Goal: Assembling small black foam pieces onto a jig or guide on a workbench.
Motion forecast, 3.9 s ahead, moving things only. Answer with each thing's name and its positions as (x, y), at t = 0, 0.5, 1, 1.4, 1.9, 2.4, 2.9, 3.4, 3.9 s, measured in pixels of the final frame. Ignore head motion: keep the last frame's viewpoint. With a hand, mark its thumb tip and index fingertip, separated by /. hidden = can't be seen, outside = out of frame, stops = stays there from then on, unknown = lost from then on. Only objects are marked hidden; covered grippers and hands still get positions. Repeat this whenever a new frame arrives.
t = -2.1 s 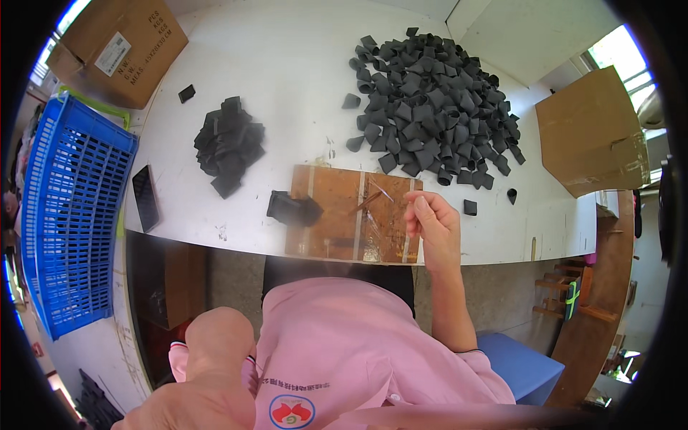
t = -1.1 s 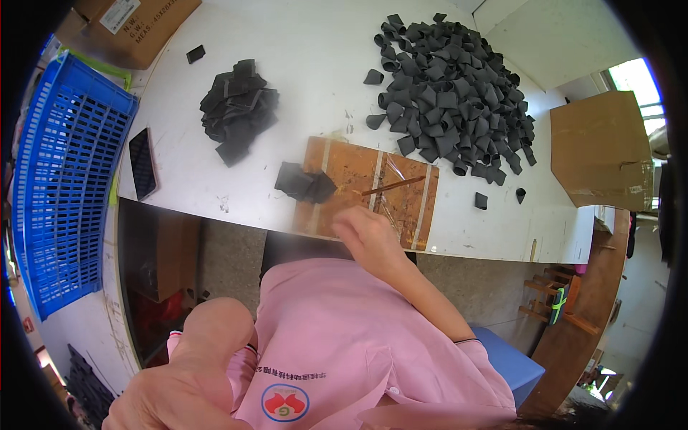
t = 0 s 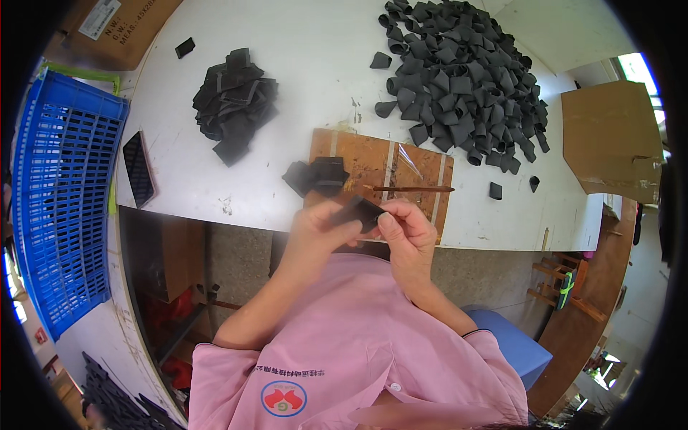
small black fabric sleeve: (360, 213) (396, 250) (403, 227) (396, 213) (415, 220) (413, 199) (394, 188) (419, 197) (397, 186)
left hand: (357, 222)/(359, 215) (383, 240)/(384, 238) (394, 236)/(392, 232) (387, 216)/(383, 206) (392, 204)/(401, 181) (396, 182)/(401, 165) (369, 169)/(385, 154) (416, 192)/(421, 181) (377, 178)/(376, 182)
right hand: (382, 217)/(380, 212) (419, 226)/(411, 227) (402, 235)/(410, 224) (401, 212)/(406, 207) (431, 202)/(425, 221) (424, 172)/(416, 191) (413, 174)/(405, 193) (403, 215)/(434, 181) (409, 197)/(420, 189)

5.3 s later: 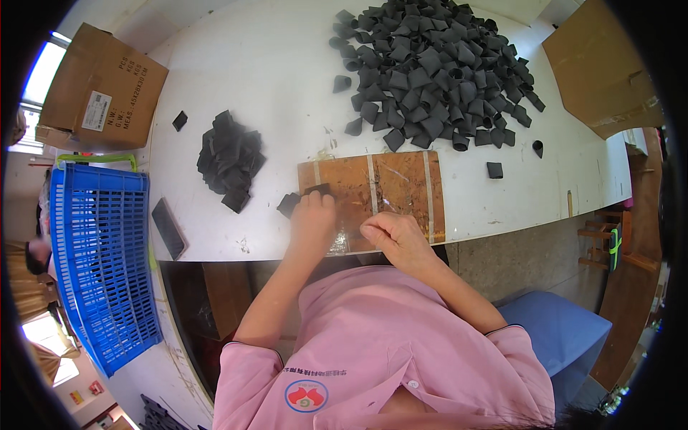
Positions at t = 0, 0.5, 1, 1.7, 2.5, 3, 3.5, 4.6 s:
small black fabric sleeve: (317, 192) (322, 193) (352, 233) (357, 239) (355, 234) (355, 202) (358, 200) (344, 203)
left hand: (325, 217)/(325, 206) (318, 204)/(317, 200) (347, 233)/(346, 238) (349, 238)/(346, 234) (342, 237)/(343, 225) (324, 201)/(341, 179) (331, 184)/(338, 178) (324, 201)/(331, 194)
right hand: (367, 230)/(368, 232) (362, 237)/(364, 239) (359, 235)/(362, 226) (362, 231)/(364, 238) (371, 234)/(366, 235) (364, 182)/(370, 204) (361, 189)/(363, 206) (369, 209)/(372, 199)

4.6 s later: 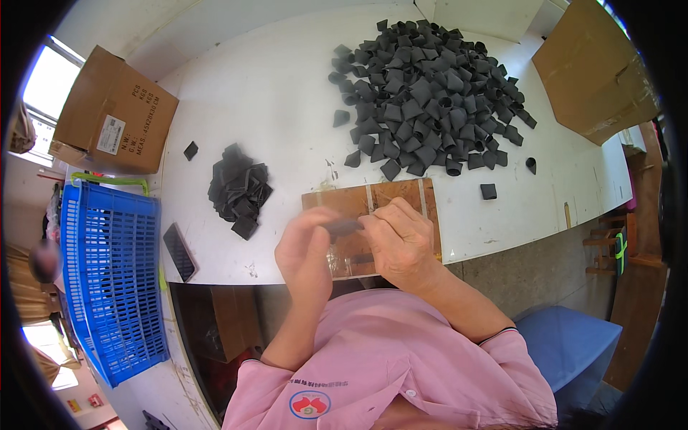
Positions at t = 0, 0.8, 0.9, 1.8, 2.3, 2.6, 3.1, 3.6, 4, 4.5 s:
small black fabric sleeve: hidden (333, 224) (338, 227) (369, 251) (366, 249) (367, 245) (362, 248) (355, 233) (356, 223) (337, 221)
left hand: (324, 225)/(330, 219) (325, 229)/(318, 224) (328, 230)/(322, 227) (361, 248)/(359, 249) (358, 246)/(357, 249) (362, 249)/(360, 250) (355, 250)/(353, 239) (325, 233)/(335, 213) (335, 217)/(320, 189) (315, 216)/(316, 212)
right hand: (365, 232)/(367, 223) (366, 255)/(367, 254) (363, 256)/(366, 253) (378, 241)/(380, 239) (379, 241)/(380, 241) (370, 249)/(372, 241) (372, 242)/(370, 245) (362, 206)/(371, 225) (368, 211)/(375, 199) (350, 234)/(360, 209)

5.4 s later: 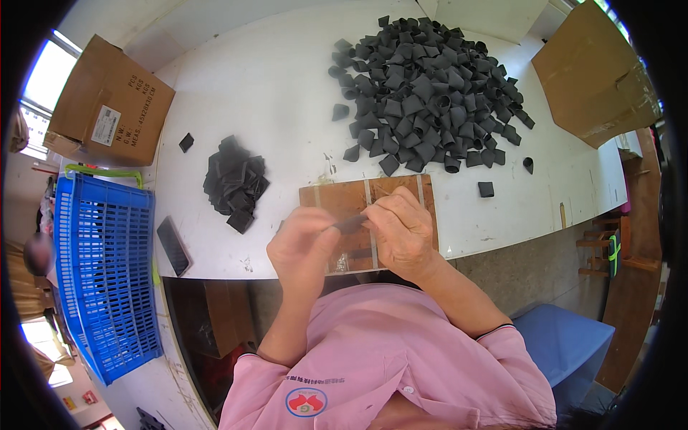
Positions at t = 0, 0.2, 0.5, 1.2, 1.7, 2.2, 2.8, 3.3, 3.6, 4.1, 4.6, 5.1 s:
small black fabric sleeve: hidden hidden hidden (336, 247) (383, 248) (375, 238) (367, 240) (352, 217) (354, 221) (338, 215) (348, 220) hidden
left hand: (332, 230)/(330, 225) (342, 224)/(340, 215) (337, 213)/(335, 205) (318, 239)/(318, 236) (350, 247)/(363, 244) (371, 248)/(370, 247) (360, 247)/(356, 235) (331, 215)/(336, 199) (338, 210)/(326, 183) (311, 213)/(317, 212) (361, 219)/(359, 203) (255, 182)/(237, 170)
right hand: (362, 221)/(370, 213) (364, 221)/(372, 213) (364, 213)/(372, 208) (345, 257)/(347, 238) (388, 234)/(383, 240) (384, 230)/(392, 223) (380, 235)/(375, 235) (362, 198)/(367, 221) (366, 208)/(374, 202) (358, 226)/(367, 213) (372, 223)/(373, 217) (392, 178)/(383, 185)

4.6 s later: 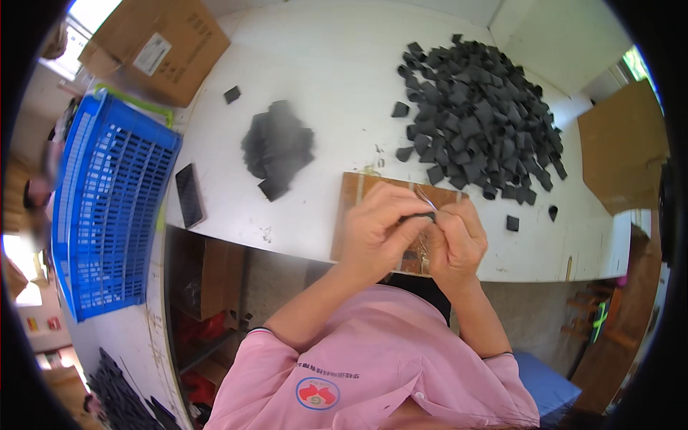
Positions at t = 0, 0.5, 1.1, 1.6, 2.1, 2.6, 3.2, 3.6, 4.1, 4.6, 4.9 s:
bunch of black fabric sleeves: hidden (284, 144) (276, 143) (346, 172) (365, 207) stops
small black fabric sleeve: (273, 188) (273, 188) (273, 188) (273, 188) (273, 188) (282, 197) (418, 252) (425, 251) (410, 235) (412, 242) (410, 224)
left hand: (419, 218)/(423, 203) (298, 153)/(283, 136) (279, 145)/(281, 142) (338, 198)/(345, 182) (288, 205)/(274, 191) (271, 198)/(266, 199) (390, 248)/(394, 240) (414, 260)/(411, 257) (397, 239)/(396, 233) (390, 230)/(395, 220) (387, 213)/(399, 198)
right hand: (425, 225)/(431, 219) (444, 188)/(432, 192) (420, 226)/(419, 230) (420, 230)/(419, 234) (416, 241)/(416, 243) (391, 262)/(393, 260) (414, 247)/(406, 249) (419, 245)/(415, 242) (414, 245)/(418, 239) (425, 235)/(422, 247) (423, 204)/(421, 222)

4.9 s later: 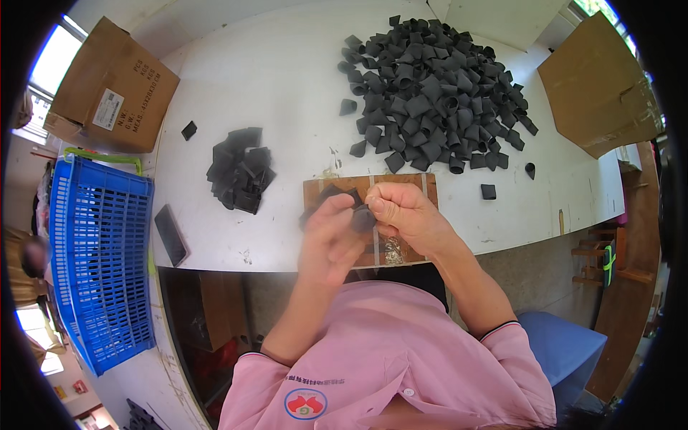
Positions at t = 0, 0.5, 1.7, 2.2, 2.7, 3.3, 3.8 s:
small black fabric sleeve: hidden hidden (324, 194) (369, 248) (374, 245) (384, 247) (378, 229)
left hand: (340, 213)/(348, 196) (339, 202)/(342, 198) (320, 199)/(316, 194) (362, 258)/(368, 263) (358, 244)/(356, 238) (363, 241)/(367, 236) (374, 240)/(371, 240)
right hand: (371, 196)/(375, 214) (359, 230)/(374, 200) (388, 235)/(382, 242) (377, 231)/(361, 236) (383, 241)/(380, 235) (384, 236)/(379, 240) (380, 243)/(383, 232)

